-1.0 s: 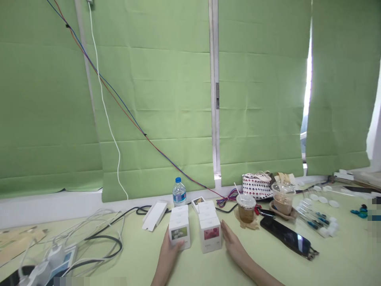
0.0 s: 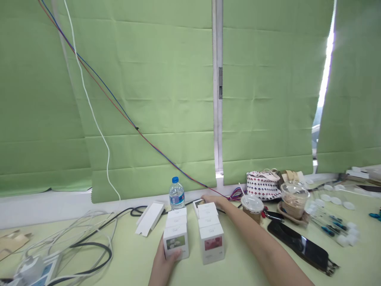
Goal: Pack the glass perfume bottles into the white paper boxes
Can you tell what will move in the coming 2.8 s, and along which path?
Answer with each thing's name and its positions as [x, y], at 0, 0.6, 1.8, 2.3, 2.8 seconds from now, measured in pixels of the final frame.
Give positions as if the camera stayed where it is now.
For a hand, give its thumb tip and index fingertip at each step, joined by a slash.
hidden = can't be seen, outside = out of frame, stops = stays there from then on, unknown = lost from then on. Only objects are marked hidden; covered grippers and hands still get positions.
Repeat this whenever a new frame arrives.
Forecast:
white box with green flower picture: [176, 245] [178, 244] [186, 242] [187, 247] [187, 247]
left hand: [179, 247]/[170, 231] [181, 243]/[174, 230] [169, 224]/[181, 216] unknown

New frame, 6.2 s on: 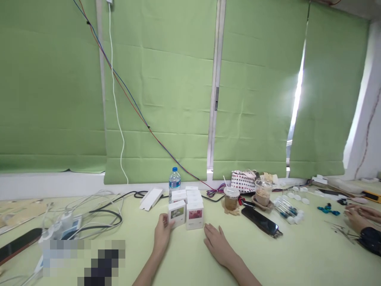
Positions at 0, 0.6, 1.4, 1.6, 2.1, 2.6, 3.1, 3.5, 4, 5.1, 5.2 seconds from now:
white box with red flower picture: [195, 217] [195, 217] [195, 217] [195, 217] [194, 219] [196, 219] [195, 220] [196, 219] [194, 232] [186, 247] [188, 243]
white box with green flower picture: [177, 214] [173, 235] [171, 229] [173, 222] [173, 214] stops
left hand: [173, 219]/[169, 218] [170, 242]/[170, 233] [171, 233]/[171, 219] [172, 226]/[172, 212] [172, 219]/[171, 209] [177, 226]/[174, 208] [175, 231]/[175, 207] [171, 227]/[165, 208] [189, 248]/[185, 222] [192, 267]/[189, 231] [192, 262]/[186, 227]
right hand: [206, 238]/[202, 227] [206, 241]/[202, 230] [207, 241]/[202, 233] [206, 243]/[201, 233] [201, 225]/[203, 213] [200, 227]/[202, 214] [202, 226]/[202, 222] [202, 225]/[202, 221] [201, 238]/[197, 228] [198, 238]/[195, 225] [201, 231]/[199, 220]

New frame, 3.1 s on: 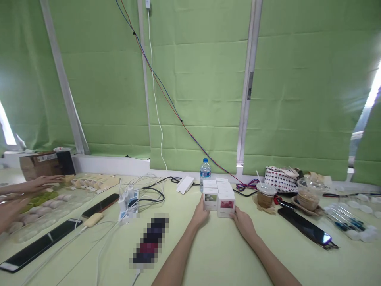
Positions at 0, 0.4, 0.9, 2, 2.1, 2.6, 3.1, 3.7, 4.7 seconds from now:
white box with red flower picture: [226, 207] [227, 206] [226, 216] [221, 227] [222, 224] [215, 224] [208, 221] [208, 213] [214, 208]
white cardboard insert: hidden hidden hidden hidden hidden hidden [226, 224] [239, 223] [238, 223]
left hand: [208, 212]/[206, 192] [204, 208]/[198, 191] [222, 229]/[217, 206] [226, 245]/[222, 214] [226, 241]/[219, 210] [215, 237]/[219, 213] [211, 240]/[215, 211] [195, 202]/[209, 202] [204, 210]/[211, 204]
right hand: [233, 213]/[233, 210] [233, 213]/[232, 209] [232, 223]/[228, 214] [231, 222]/[227, 210] [234, 217]/[231, 208] [227, 225]/[225, 229] [232, 221]/[239, 225] [227, 228]/[224, 219] [221, 229]/[219, 229]

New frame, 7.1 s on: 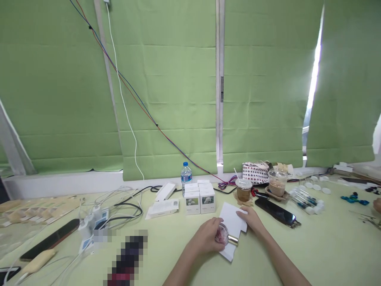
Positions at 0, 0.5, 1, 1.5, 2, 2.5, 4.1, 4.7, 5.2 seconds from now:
white box with dark floral picture: [208, 202] [208, 202] [208, 202] [208, 202] [208, 202] [208, 202] [206, 207] [208, 238] [200, 231]
white cardboard insert: [232, 226] [242, 197] [148, 223] stops
pink glass perfume bottle: [222, 234] [220, 247] [216, 247] [211, 234] [204, 232] hidden [248, 212] stops
left hand: [223, 249]/[225, 223] [227, 268]/[222, 237] [223, 260]/[222, 237] [213, 242]/[212, 228] [201, 240]/[211, 225] unknown
right hand: [238, 210]/[240, 213] [255, 197]/[254, 200] [187, 198]/[187, 194] [210, 223]/[214, 222] [218, 228]/[218, 229] [234, 216]/[233, 215] [213, 214]/[211, 207] [210, 230]/[206, 227] [207, 233]/[206, 215]

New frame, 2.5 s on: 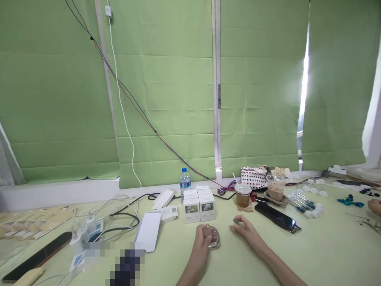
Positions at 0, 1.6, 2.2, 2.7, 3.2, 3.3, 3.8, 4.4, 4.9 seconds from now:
white box with dark floral picture: [207, 209] [207, 213] [211, 246] [202, 239] [205, 234] [204, 234] [196, 234] [198, 221] [198, 226]
right hand: [235, 222]/[235, 221] [214, 221]/[212, 213] [212, 238]/[208, 234] [209, 241]/[207, 222] [216, 226]/[215, 216] [216, 228]/[212, 224] [217, 232]/[212, 234] [219, 228]/[214, 219] [213, 240]/[206, 228]

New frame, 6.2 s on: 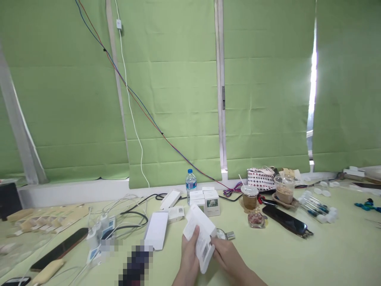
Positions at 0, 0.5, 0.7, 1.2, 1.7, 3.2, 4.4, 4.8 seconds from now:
white box with dark floral picture: [200, 236] [172, 200] [175, 202] stops
green glass perfume bottle: [221, 236] [218, 238] [218, 239] [221, 237] [222, 234] [252, 229] [258, 220] [258, 220]
left hand: [199, 225]/[195, 224] [174, 202]/[161, 198] [191, 219]/[186, 211] [223, 250]/[225, 232] [226, 244]/[224, 227] [244, 231]/[248, 220] [224, 221]/[223, 213] [196, 209]/[186, 206]
right hand: [213, 247]/[205, 245] [222, 236]/[215, 228] [224, 234]/[219, 230] [229, 238]/[224, 241] [239, 239]/[232, 234] [273, 228]/[268, 223] [275, 221]/[269, 215] [271, 223]/[263, 218]

